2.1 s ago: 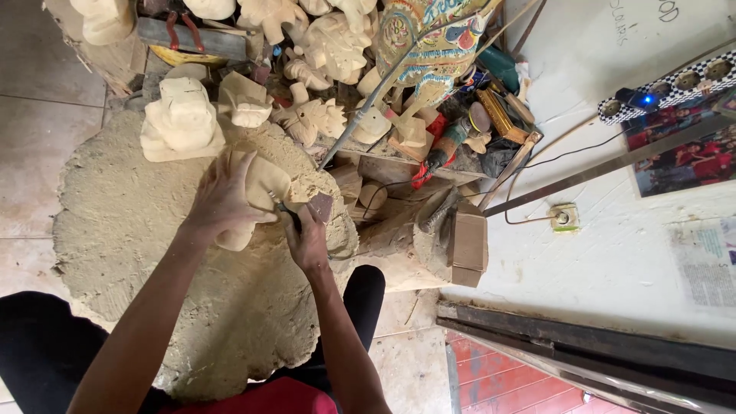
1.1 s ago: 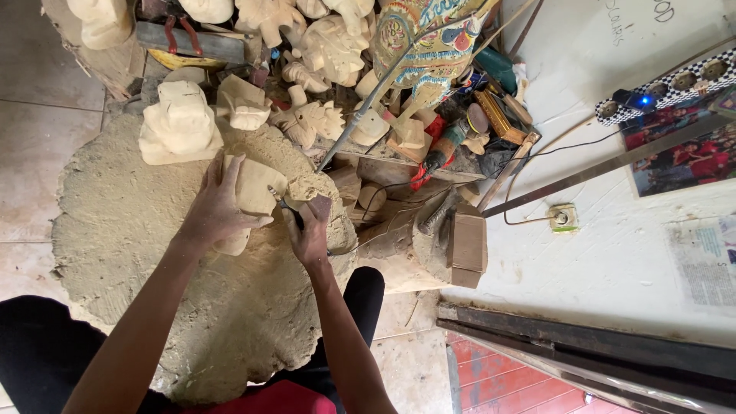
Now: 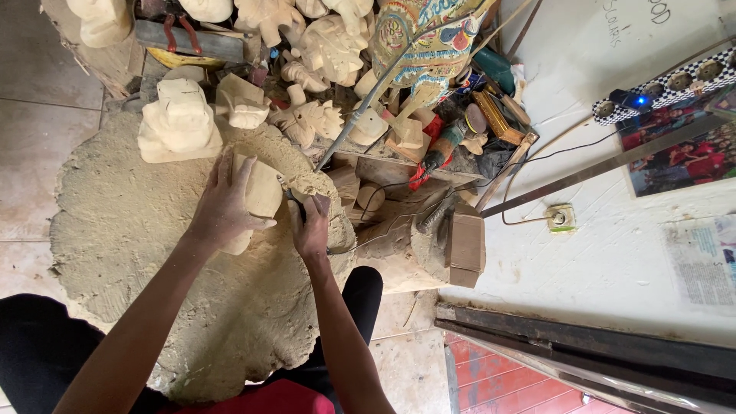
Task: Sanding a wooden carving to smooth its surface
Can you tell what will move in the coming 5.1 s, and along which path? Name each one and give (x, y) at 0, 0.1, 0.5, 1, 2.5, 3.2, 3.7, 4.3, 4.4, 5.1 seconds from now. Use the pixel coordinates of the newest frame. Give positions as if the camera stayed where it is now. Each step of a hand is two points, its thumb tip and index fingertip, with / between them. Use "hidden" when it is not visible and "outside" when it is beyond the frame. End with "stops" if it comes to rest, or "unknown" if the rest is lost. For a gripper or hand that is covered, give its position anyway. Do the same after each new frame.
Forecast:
left hand: (276, 226)/(254, 155) (277, 227)/(255, 155) (279, 226)/(255, 154) (279, 227)/(255, 155) (279, 219)/(249, 150) (274, 212)/(259, 144) stops

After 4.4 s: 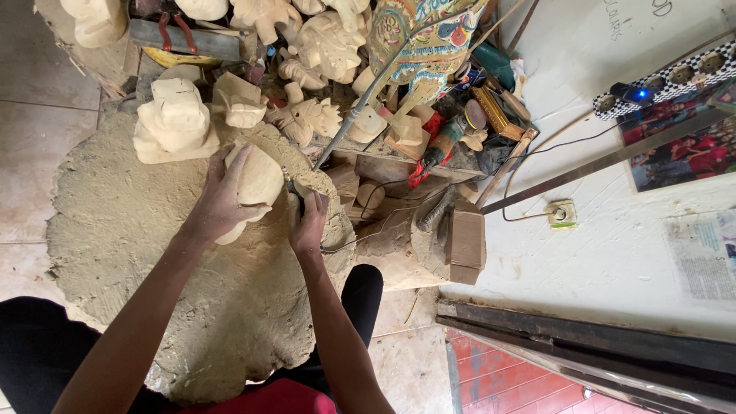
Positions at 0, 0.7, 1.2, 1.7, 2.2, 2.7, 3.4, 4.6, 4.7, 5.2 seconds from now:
pale wooden carving with a flat back: (247, 189) (246, 187) (246, 185) (246, 185) (250, 188) (255, 188) (262, 191) (259, 188) (258, 186) (251, 188)
left hand: (269, 212)/(248, 148) (269, 210)/(248, 144) (268, 209)/(246, 141) (270, 211)/(241, 142) (271, 209)/(245, 147) (274, 211)/(254, 152) (278, 216)/(264, 163) (274, 212)/(256, 153) (273, 212)/(252, 152) (270, 209)/(241, 149)

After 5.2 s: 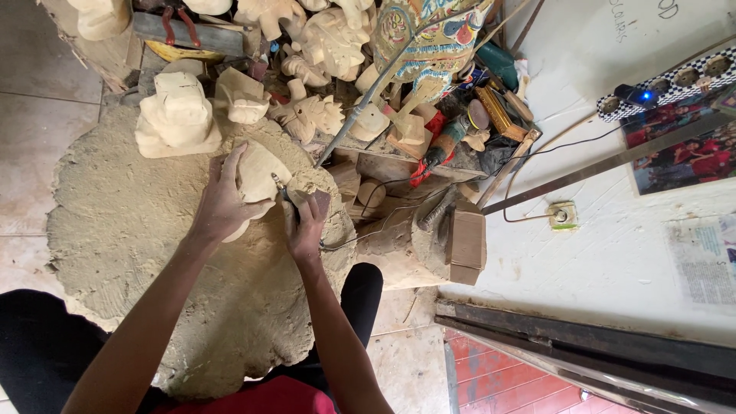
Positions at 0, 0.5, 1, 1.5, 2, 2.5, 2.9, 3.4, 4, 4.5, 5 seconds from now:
left hand: (272, 206)/(243, 145) (268, 203)/(242, 140) (267, 201)/(240, 136) (269, 209)/(238, 130) (272, 208)/(244, 130) (271, 210)/(244, 134) (271, 204)/(241, 136) (274, 206)/(234, 140) (262, 199)/(244, 136) (262, 200)/(249, 148) (261, 202)/(249, 150)
right hand: (285, 201)/(287, 192) (290, 194)/(294, 186) (288, 194)/(291, 185) (277, 206)/(277, 195) (286, 194)/(288, 182) (281, 201)/(282, 192) (294, 194)/(297, 185) (294, 196)/(295, 188) (285, 203)/(287, 194) (279, 200)/(280, 190) (291, 191)/(294, 179)

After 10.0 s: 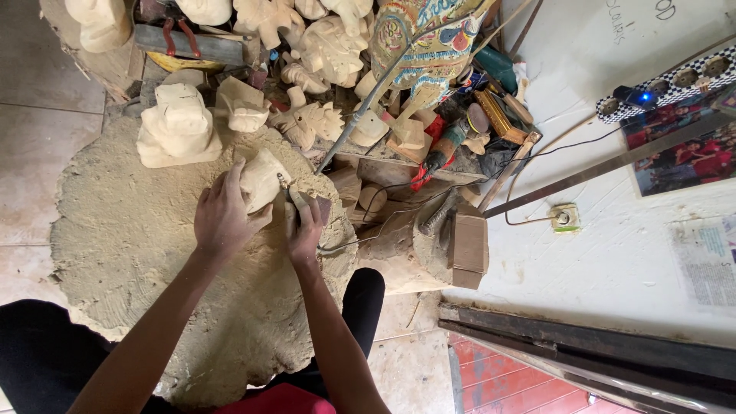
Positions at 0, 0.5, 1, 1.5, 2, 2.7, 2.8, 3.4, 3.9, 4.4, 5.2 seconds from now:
pale wooden carving with a flat back: (256, 184) (252, 179) (241, 185) stops
left hand: (268, 206)/(241, 157) (267, 204)/(235, 164) (260, 197)/(256, 161) (265, 192)/(253, 156) (270, 194)/(262, 161) stops
right hand: (289, 204)/(291, 190) (277, 201)/(286, 191) (278, 205)/(284, 196) (274, 207)/(280, 201) (284, 205)/(288, 195) (287, 202)/(292, 194) (284, 204)/(288, 194) (285, 200)/(289, 191) (285, 201)/(289, 192) (284, 203)/(289, 193) (283, 205)/(291, 204)

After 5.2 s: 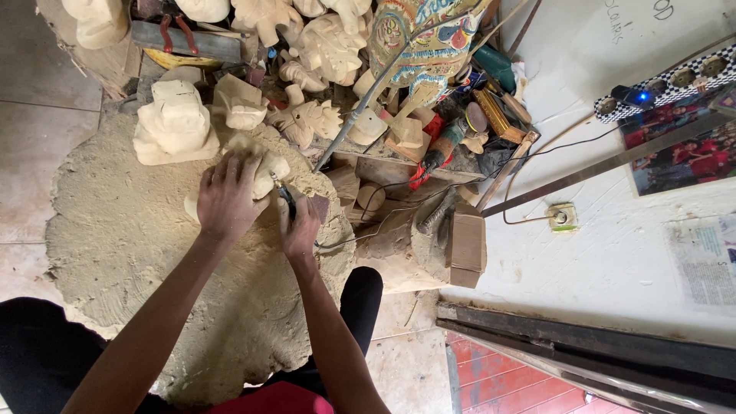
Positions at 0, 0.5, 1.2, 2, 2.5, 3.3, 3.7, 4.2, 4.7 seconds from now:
left hand: (268, 189)/(257, 155) (263, 198)/(250, 145) (250, 194)/(250, 146) (253, 198)/(254, 148) (251, 198)/(255, 149) (251, 195)/(255, 148) (257, 201)/(248, 147) (238, 194)/(235, 139) (233, 191)/(237, 144)

